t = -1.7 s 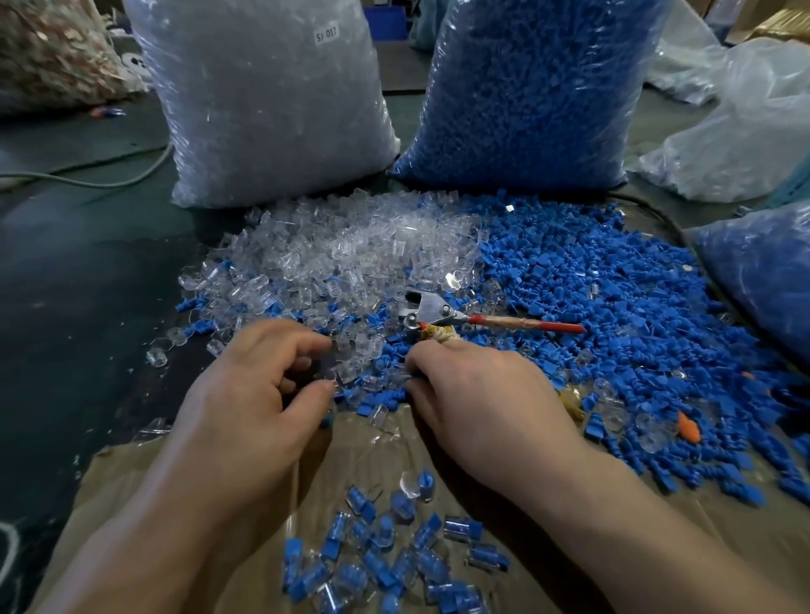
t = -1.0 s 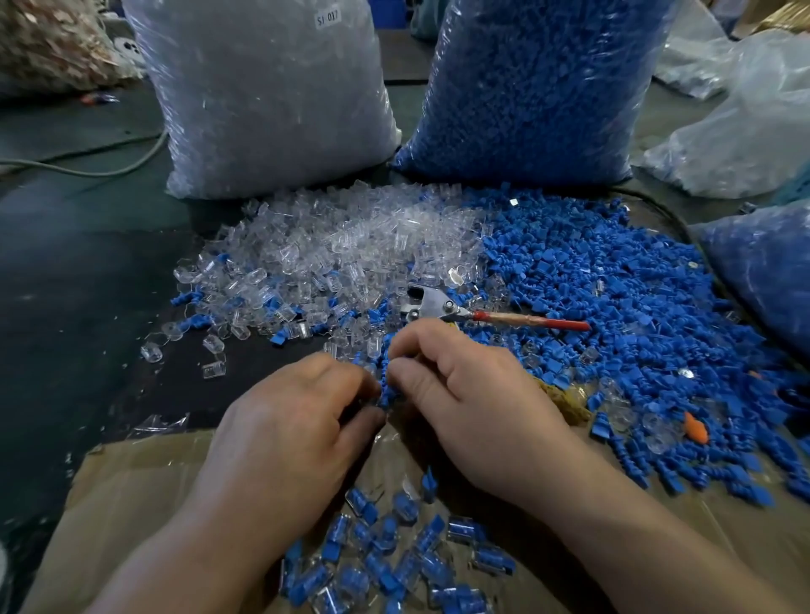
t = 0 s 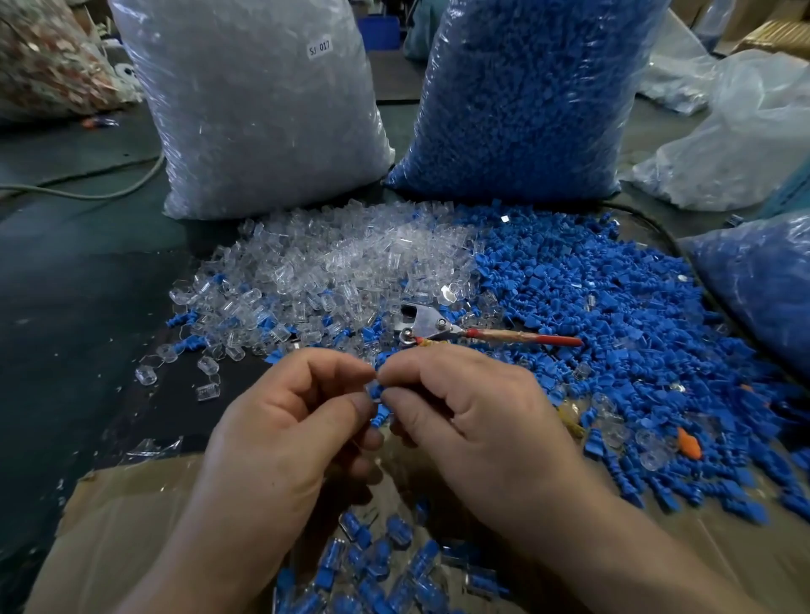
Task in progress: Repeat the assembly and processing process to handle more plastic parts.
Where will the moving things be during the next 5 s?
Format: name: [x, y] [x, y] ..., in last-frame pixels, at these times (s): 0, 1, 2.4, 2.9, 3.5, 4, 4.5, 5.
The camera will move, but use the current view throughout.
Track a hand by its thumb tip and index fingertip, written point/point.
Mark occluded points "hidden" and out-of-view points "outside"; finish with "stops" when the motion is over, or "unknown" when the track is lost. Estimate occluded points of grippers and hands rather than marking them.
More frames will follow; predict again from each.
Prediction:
pliers with red and yellow handles: [453, 335] [452, 341] [418, 354] [442, 341] stops
small blue plastic plug: [373, 390] [350, 383] [317, 361] [373, 394] [378, 381] [392, 485] hidden hidden
left hand: [369, 410]/[378, 379] [351, 409]/[351, 385] [312, 380]/[319, 369] [369, 397]/[370, 382] [378, 365]/[368, 423] [393, 495]/[379, 478] [250, 389]/[187, 370] [355, 412]/[355, 371]
right hand: [387, 391]/[372, 384] [459, 368]/[476, 318] [435, 395]/[439, 338] [405, 377]/[428, 338] [387, 380]/[391, 394] [391, 431]/[427, 441] [374, 431]/[395, 403] [357, 421]/[375, 374]

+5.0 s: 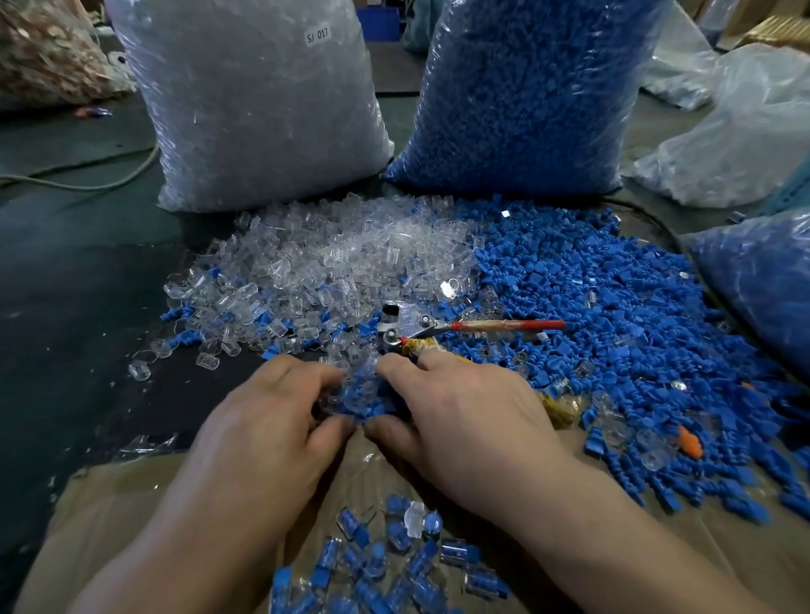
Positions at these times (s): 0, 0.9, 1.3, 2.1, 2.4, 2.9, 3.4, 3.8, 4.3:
small clear plastic cap: hidden [340, 378] [381, 384] [366, 396] [370, 401] [367, 392] [364, 382] [370, 394] [380, 388]
small blue plastic plug: hidden hidden hidden hidden hidden hidden hidden [375, 382] [393, 386]
left hand: [352, 409]/[352, 366] [352, 394]/[361, 343] [383, 418]/[392, 366] [369, 412]/[374, 375] [373, 416]/[380, 377] [365, 403]/[370, 370] [359, 398]/[365, 360] [376, 406]/[377, 378] [371, 392]/[375, 376]
right hand: [354, 418]/[373, 370] [392, 370]/[397, 370] [377, 386]/[373, 380] [498, 341]/[494, 313] [500, 355]/[489, 353] [498, 344]/[483, 349] [486, 318]/[480, 309] [381, 395]/[369, 377] [391, 391]/[387, 379]

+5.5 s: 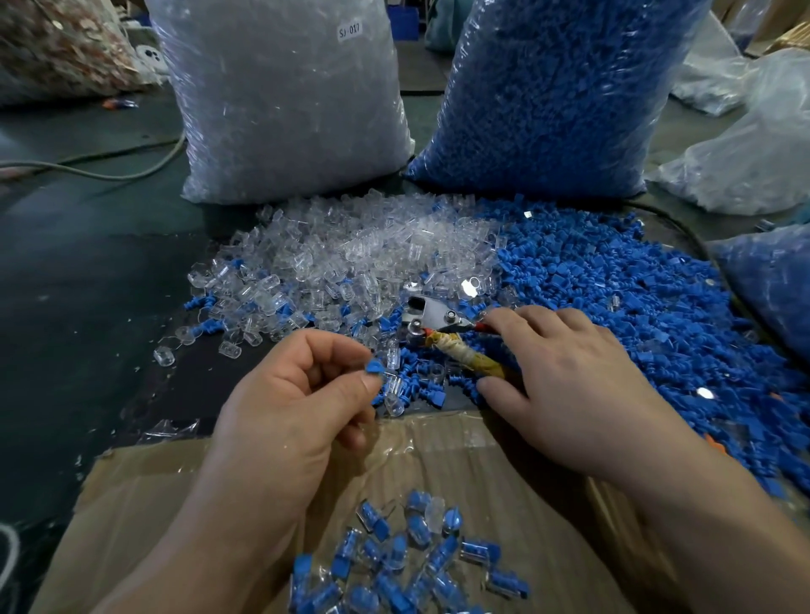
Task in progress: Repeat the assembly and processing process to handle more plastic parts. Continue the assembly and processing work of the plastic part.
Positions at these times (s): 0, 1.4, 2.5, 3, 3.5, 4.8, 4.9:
pliers with red and yellow handles: [464, 338] [438, 372] [460, 331] stops
small clear plastic cap: hidden hidden hidden hidden [356, 436] [390, 493] [390, 493]
small blue plastic plug: [375, 367] [349, 361] [402, 385] [381, 411] [361, 438] [388, 479] [388, 479]
left hand: [375, 391]/[374, 361] [344, 382]/[354, 351] [399, 394]/[411, 375] [397, 393]/[398, 400] [370, 434]/[368, 417] [369, 397]/[367, 379] [364, 396]/[368, 384]
right hand: [471, 372]/[480, 300] [446, 417]/[431, 357] [411, 385]/[417, 387] [397, 383]/[411, 421] [413, 404]/[427, 404] [394, 379]/[403, 380] [396, 382]/[405, 383]

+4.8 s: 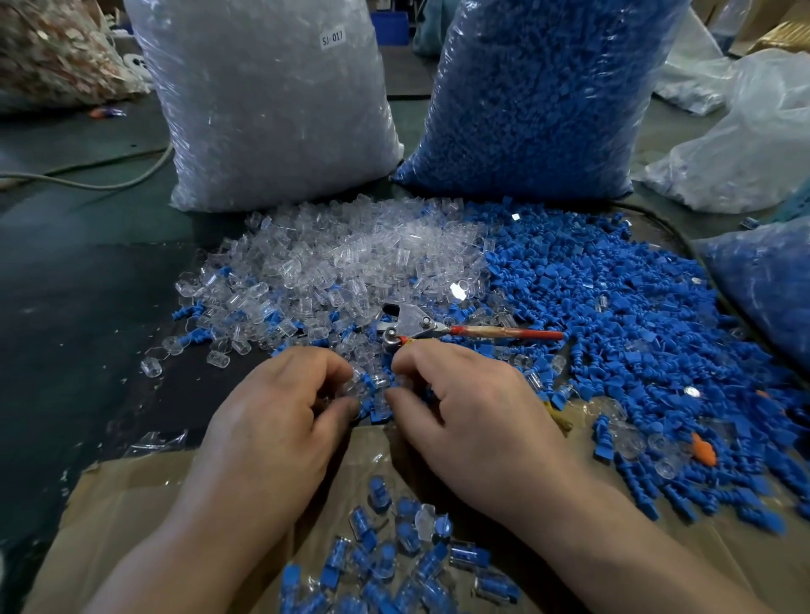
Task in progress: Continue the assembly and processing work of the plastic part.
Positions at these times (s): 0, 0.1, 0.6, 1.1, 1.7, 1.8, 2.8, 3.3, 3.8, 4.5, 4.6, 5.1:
small clear plastic cap: hidden hidden [332, 375] [359, 377] [392, 386] [385, 379] [373, 373] [381, 381] [379, 378] [378, 390] [377, 391] hidden
left hand: [360, 403]/[357, 385] [355, 402]/[358, 390] [348, 389]/[350, 357] [359, 386]/[361, 379] [383, 396]/[395, 390] [376, 390]/[387, 380] [365, 388]/[373, 379] [366, 395]/[370, 375] [365, 393]/[366, 373] [380, 404]/[383, 384] [388, 402]/[379, 385] [360, 402]/[364, 388]
right hand: [383, 384]/[392, 386] [385, 388]/[394, 388] [391, 370]/[394, 378] [391, 402]/[412, 407] [391, 402]/[396, 391] [401, 393]/[403, 383] [413, 378]/[418, 353] [417, 366]/[408, 372] [410, 375]/[400, 359] [393, 391]/[374, 380] [391, 390]/[375, 378] [441, 378]/[463, 291]

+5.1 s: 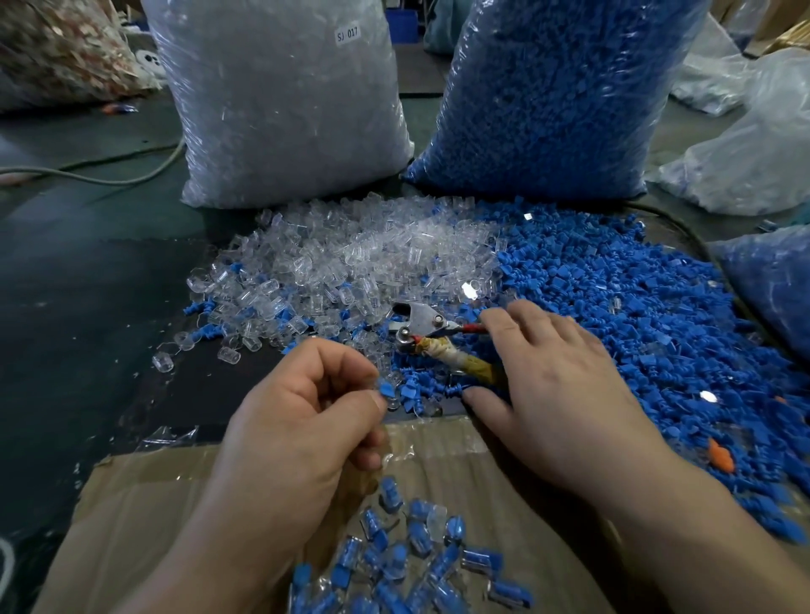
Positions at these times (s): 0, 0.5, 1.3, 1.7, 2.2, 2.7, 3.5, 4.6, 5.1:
pliers with red and yellow handles: [456, 341] [457, 313] [435, 374] [447, 354] [451, 346] stops
small clear plastic cap: hidden hidden hidden hidden hidden [397, 384] hidden [421, 484] [421, 484]
small blue plastic plug: [385, 389] [361, 365] [350, 365] [335, 348] [387, 383] hidden hidden [419, 473] [419, 473]
left hand: [373, 400]/[378, 387] [352, 378]/[355, 361] [343, 381]/[347, 357] [329, 369]/[335, 356] [381, 387]/[382, 368] [382, 361]/[385, 407] [423, 459]/[424, 451] [403, 418]/[402, 387] [386, 388]/[382, 377]
right hand: [453, 378]/[477, 290] [473, 350]/[478, 290] [455, 416]/[435, 341] [469, 397]/[462, 326] [415, 390]/[428, 358] [402, 395]/[417, 408] [422, 444]/[453, 457] [400, 395]/[424, 391] [424, 377]/[434, 379]

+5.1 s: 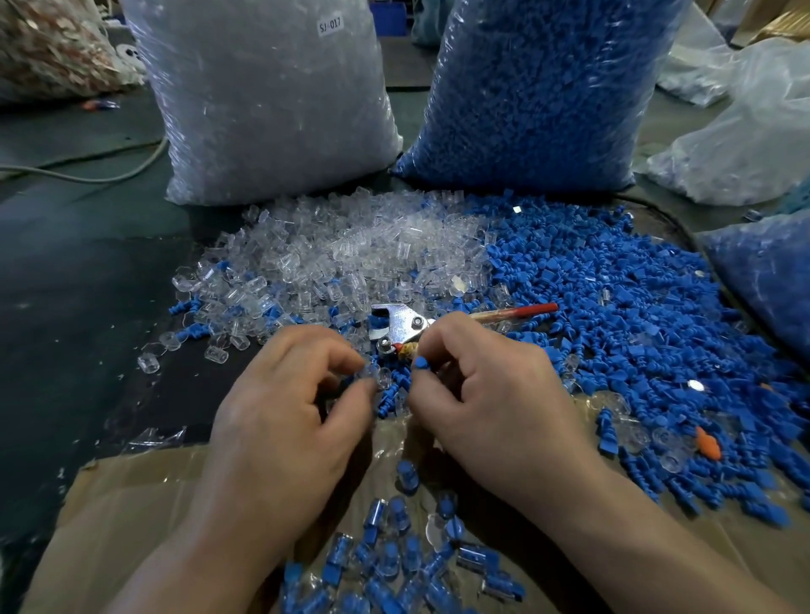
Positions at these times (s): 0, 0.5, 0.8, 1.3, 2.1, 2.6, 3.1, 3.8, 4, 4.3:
small blue plastic plug: [419, 363] [405, 365] [402, 368] [375, 452] [365, 471] [359, 484] [359, 482] [360, 479] hidden hidden
small blue plastic plug: hidden hidden [334, 527] [334, 527] [334, 527] [334, 527] [339, 499] [346, 464] [329, 373] hidden
small clear plastic cap: hidden [359, 364] [330, 359] [336, 373] hidden hidden hidden hidden hidden hidden
left hand: [373, 385]/[369, 375] [349, 361]/[349, 360] [320, 347]/[330, 355] [325, 372]/[347, 370] [322, 393]/[326, 360] [351, 509]/[355, 437] [366, 532]/[386, 479] [348, 435]/[359, 416] [311, 364]/[321, 359] [358, 413]/[350, 382]
right hand: [410, 374]/[421, 375] [391, 382]/[387, 353] [393, 383]/[390, 355] [374, 452]/[370, 444] [339, 472]/[351, 441] [345, 479]/[343, 449] [347, 482]/[357, 472] [349, 467]/[354, 462] [379, 411]/[394, 430] [397, 385]/[410, 408]

